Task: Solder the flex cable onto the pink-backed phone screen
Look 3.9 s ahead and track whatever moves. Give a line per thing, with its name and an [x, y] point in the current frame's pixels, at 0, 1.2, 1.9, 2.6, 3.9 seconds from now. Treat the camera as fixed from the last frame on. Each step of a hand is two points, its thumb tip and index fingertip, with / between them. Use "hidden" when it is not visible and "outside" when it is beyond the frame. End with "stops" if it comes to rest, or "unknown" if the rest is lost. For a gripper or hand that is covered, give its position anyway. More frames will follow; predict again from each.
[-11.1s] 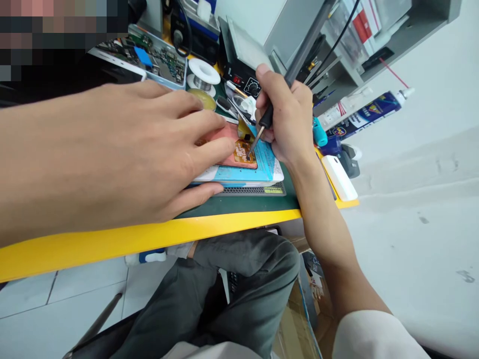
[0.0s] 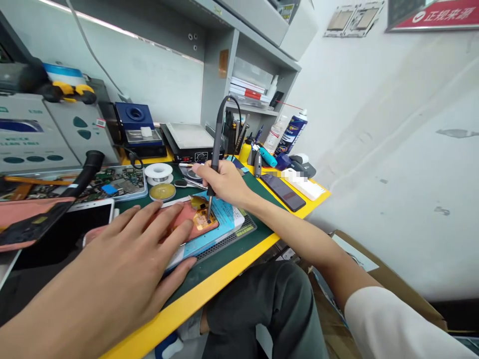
left hand: [188, 258]/[192, 220] [207, 244]/[196, 226] [202, 251]/[196, 220] stops

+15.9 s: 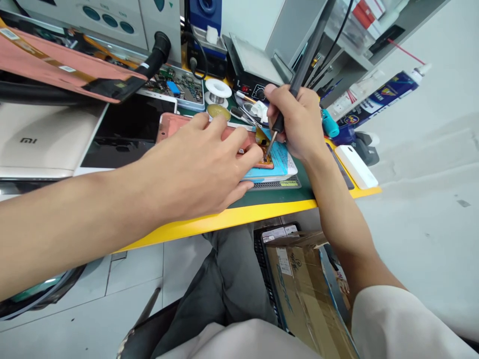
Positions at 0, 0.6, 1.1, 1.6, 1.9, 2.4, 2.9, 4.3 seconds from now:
black soldering iron: [296, 84] [298, 88] [299, 90] [298, 89] [297, 90] [297, 90] [297, 91] [296, 95]
left hand: [250, 180]/[249, 154] [251, 181]/[244, 151] [251, 182]/[248, 152] [252, 181]/[244, 152] [251, 182]/[249, 154] [252, 181]/[245, 153] [253, 181]/[244, 151] [266, 188]/[247, 151]
right hand: [263, 83]/[271, 115] [263, 78]/[276, 116] [266, 83]/[276, 117] [268, 71]/[273, 116] [267, 66]/[272, 116] [266, 71]/[273, 117] [267, 85]/[272, 120] [270, 89]/[271, 119]

